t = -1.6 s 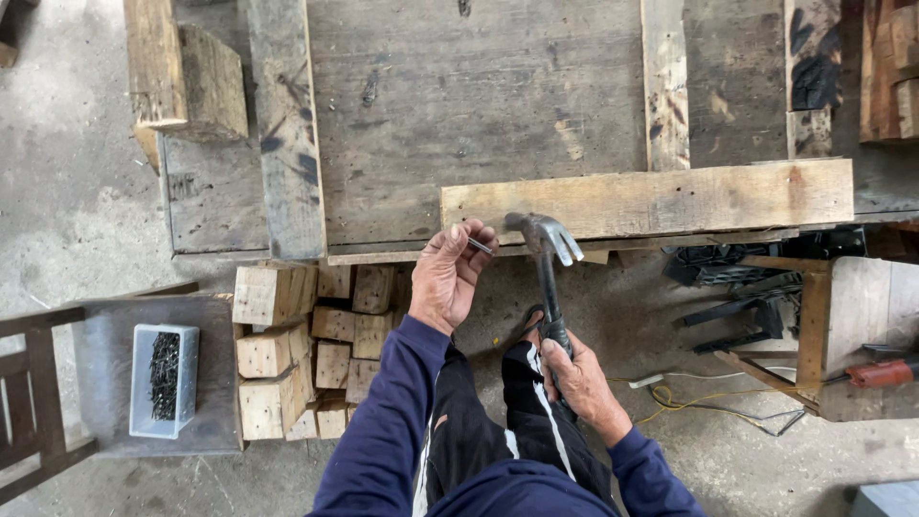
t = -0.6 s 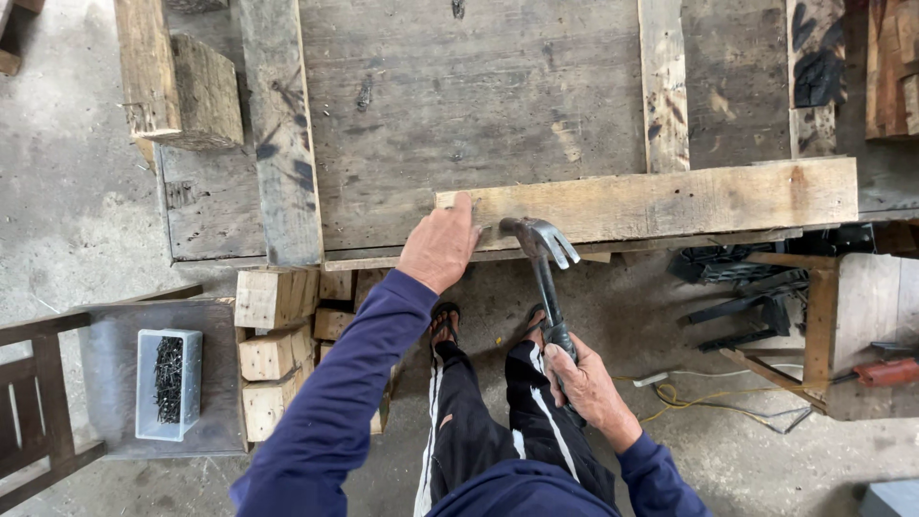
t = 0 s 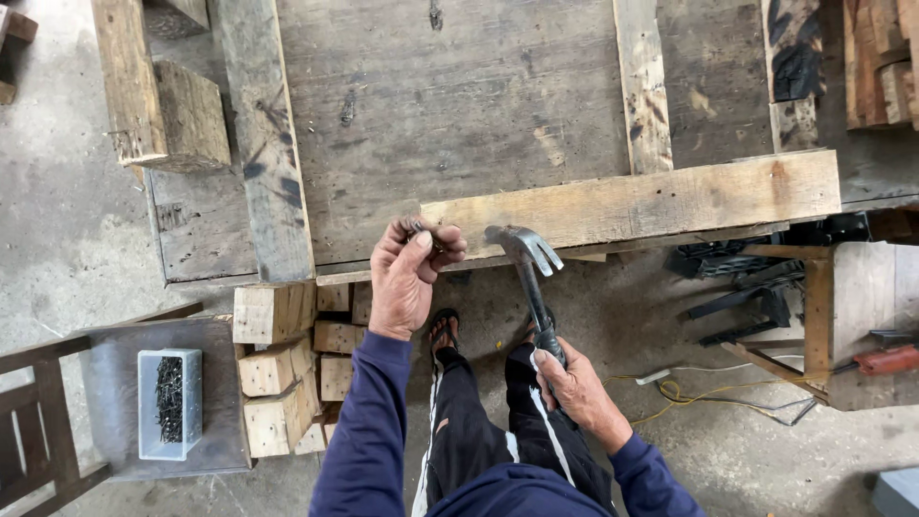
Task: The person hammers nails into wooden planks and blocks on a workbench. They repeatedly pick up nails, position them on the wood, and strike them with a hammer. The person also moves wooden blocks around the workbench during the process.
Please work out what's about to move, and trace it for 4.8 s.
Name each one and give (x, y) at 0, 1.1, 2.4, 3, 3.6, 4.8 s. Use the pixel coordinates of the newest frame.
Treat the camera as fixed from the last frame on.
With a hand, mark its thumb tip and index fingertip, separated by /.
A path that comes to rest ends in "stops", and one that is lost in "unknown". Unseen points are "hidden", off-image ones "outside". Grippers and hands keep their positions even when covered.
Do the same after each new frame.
claw hammer: (533, 292) (559, 282) (544, 290) (613, 290) (571, 297) (568, 285)
single steel nail: (435, 240) (485, 207) (493, 211) stops
left hand: (426, 229)/(426, 223) (497, 214)/(495, 202) (439, 220)/(418, 218) (433, 220)/(426, 223) (431, 223)/(423, 226) (398, 174)/(403, 198)
right hand: (537, 350)/(530, 351) (554, 351)/(554, 355) (542, 343)/(531, 360) (577, 345)/(555, 353) (568, 339)/(548, 363) (564, 338)/(556, 355)

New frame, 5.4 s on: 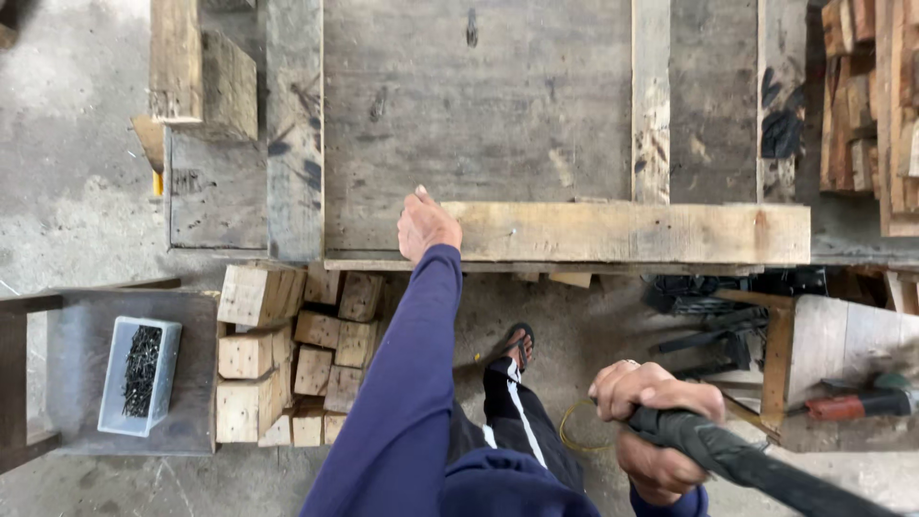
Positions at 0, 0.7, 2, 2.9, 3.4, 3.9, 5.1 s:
claw hammer: (775, 477) (559, 287) (536, 300) (668, 299) (710, 397) (758, 378) (505, 180)
left hand: (419, 187)/(423, 205) (419, 191)/(407, 198) (450, 209)/(446, 204) (450, 268)/(411, 178) (457, 267)/(447, 197) (459, 268)/(452, 198) (464, 306)/(443, 284)
right hand: (660, 434)/(626, 396) (573, 338)/(572, 341) (530, 362)/(534, 371) (554, 350)/(547, 337) (569, 379)/(548, 347) (538, 349)/(544, 326) (519, 208)/(519, 177)

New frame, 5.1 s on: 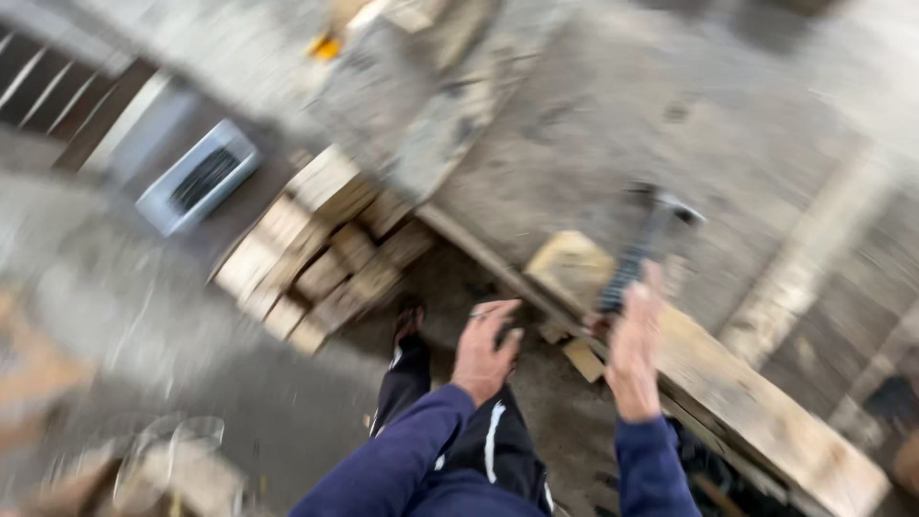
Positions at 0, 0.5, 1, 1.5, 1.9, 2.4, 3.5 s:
small bunch of nails: hidden hidden hidden (179, 188) (151, 189) (182, 204) (589, 447)
left hand: (518, 333)/(516, 301) (355, 290)/(356, 280) (170, 231)/(164, 222) (152, 225)/(154, 222) (128, 185)/(162, 180) (163, 183)/(200, 176) (596, 425)/(605, 424)
right hand: (631, 295)/(647, 268) (355, 318)/(350, 308) (168, 195)/(167, 181) (176, 190)/(180, 187) (142, 190)/(146, 192) (174, 216)/(179, 202) (609, 446)/(598, 447)

